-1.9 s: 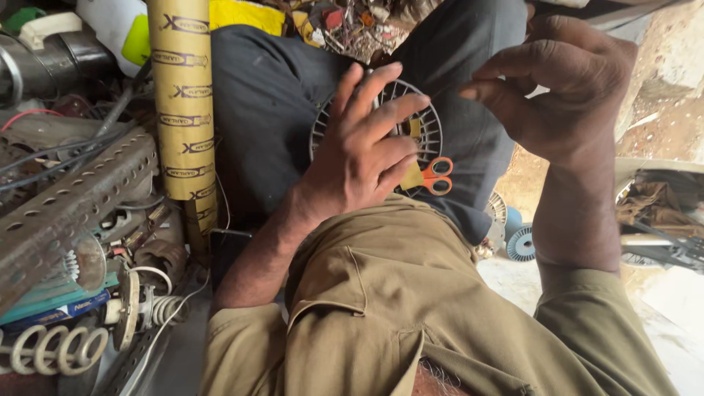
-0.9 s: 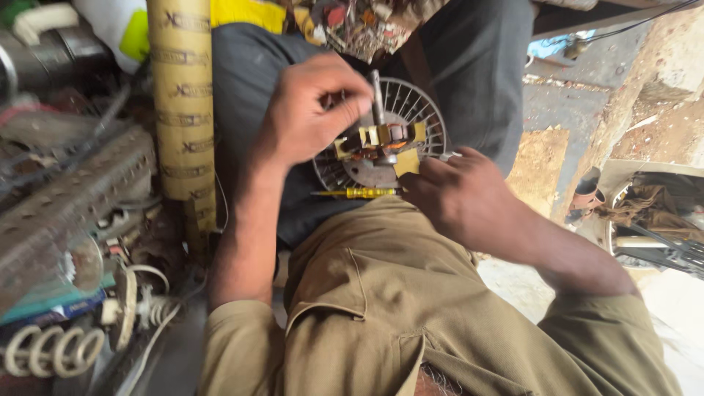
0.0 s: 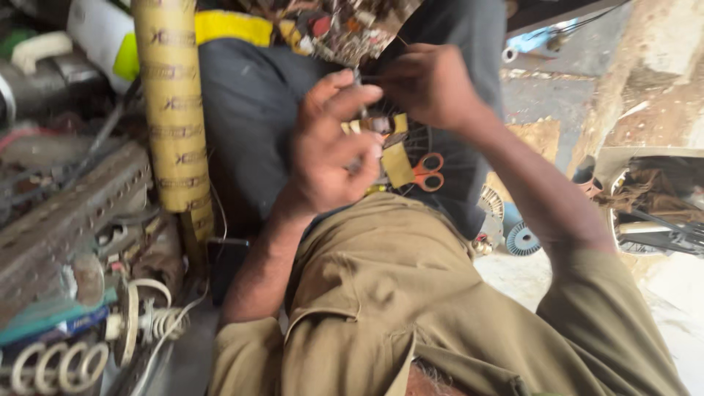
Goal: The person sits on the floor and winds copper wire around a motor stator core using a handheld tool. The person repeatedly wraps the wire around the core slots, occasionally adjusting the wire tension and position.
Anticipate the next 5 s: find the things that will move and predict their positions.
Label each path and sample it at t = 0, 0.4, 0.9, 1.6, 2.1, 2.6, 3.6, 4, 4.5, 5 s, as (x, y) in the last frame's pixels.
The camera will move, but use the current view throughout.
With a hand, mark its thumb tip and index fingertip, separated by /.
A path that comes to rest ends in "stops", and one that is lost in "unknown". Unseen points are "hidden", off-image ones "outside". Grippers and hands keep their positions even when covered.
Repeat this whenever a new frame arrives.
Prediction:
thin white tube winding tool: hidden (443, 136) (441, 140) (440, 145) (417, 123) (448, 30) hidden hidden hidden (466, 26)
copper wire strand: (398, 42) (391, 69) (389, 82) (402, 74) (392, 79) (375, 60) (409, 76) (401, 74) (392, 72) (377, 65)
left hand: (370, 143)/(368, 143) (375, 111)/(376, 105) (381, 120)/(385, 113) (365, 111)/(362, 104) (384, 116)/(384, 109) (388, 101)/(370, 97) (382, 92)/(374, 81) (377, 163)/(387, 158) (378, 113)/(380, 103) (406, 102)/(385, 96)
right hand: (391, 87)/(395, 82) (405, 181)/(401, 173) (398, 165)/(407, 163) (419, 192)/(413, 183) (397, 166)/(408, 159) (397, 94)/(396, 97) (396, 156)/(398, 149) (426, 169)/(428, 163) (402, 166)/(416, 167) (407, 95)/(405, 91)

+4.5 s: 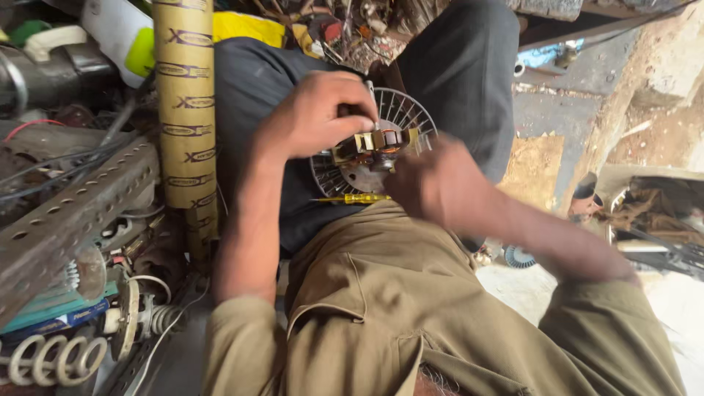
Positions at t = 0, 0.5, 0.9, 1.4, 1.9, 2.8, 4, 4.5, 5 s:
thin white tube winding tool: hidden (470, 40) (464, 69) (456, 104) (448, 140) hidden hidden hidden (497, 96)
copper wire strand: (397, 84) (382, 76) (414, 59) (478, 48) (418, 75) (387, 85) (383, 84) (403, 74) (469, 57)
left hand: (383, 124)/(384, 113) (411, 113)/(390, 107) (380, 157)/(378, 157) (376, 166)/(372, 159) (373, 110)/(371, 96) (373, 103)/(371, 96) (369, 106)/(368, 94) (377, 163)/(375, 163) (381, 165)/(385, 157)
right hand: (405, 176)/(418, 176) (411, 106)/(408, 102) (407, 110)/(405, 103) (431, 118)/(436, 113) (404, 183)/(401, 179) (399, 86)/(406, 82) (392, 91)/(397, 83) (401, 116)/(404, 110) (419, 151)/(419, 141)

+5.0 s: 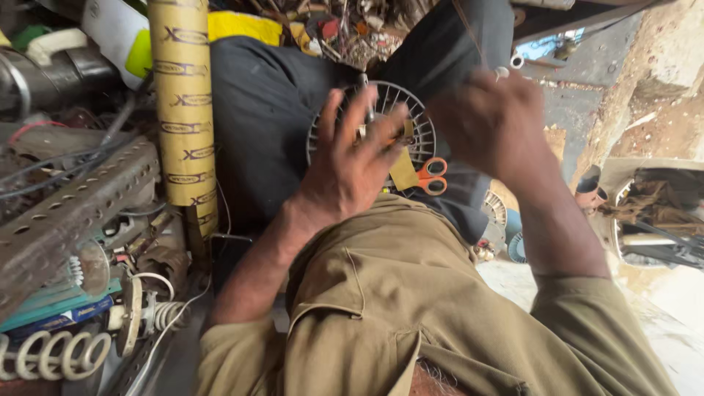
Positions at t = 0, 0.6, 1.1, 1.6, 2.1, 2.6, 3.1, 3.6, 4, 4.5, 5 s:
thin white tube winding tool: (500, 74) (490, 82) (419, 136) (432, 55) (432, 99) (432, 144) (432, 52) outside (507, 80) (436, 125) hidden
copper wire strand: (471, 33) (428, 54) (393, 72) (384, 81) (428, 43) (399, 84) (383, 77) (371, 51) (457, 29) (398, 61) (388, 41)
left hand: (378, 149)/(382, 141) (375, 152)/(382, 145) (383, 87)/(380, 86) (379, 97)/(380, 83) (378, 158)/(379, 144) (370, 85)/(367, 85) (390, 96)/(386, 82) (383, 77)/(370, 70) (369, 152)/(382, 143) (362, 115)/(368, 108) (362, 91)/(358, 84)
right hand: (419, 135)/(419, 124) (421, 123)/(425, 112) (402, 174)/(412, 171) (391, 125)/(393, 112) (408, 120)/(407, 114) (397, 172)/(398, 165) (389, 126)/(406, 107) (388, 62)/(394, 53) (430, 141)/(437, 131) (406, 179)/(396, 164) (373, 57)/(381, 49)

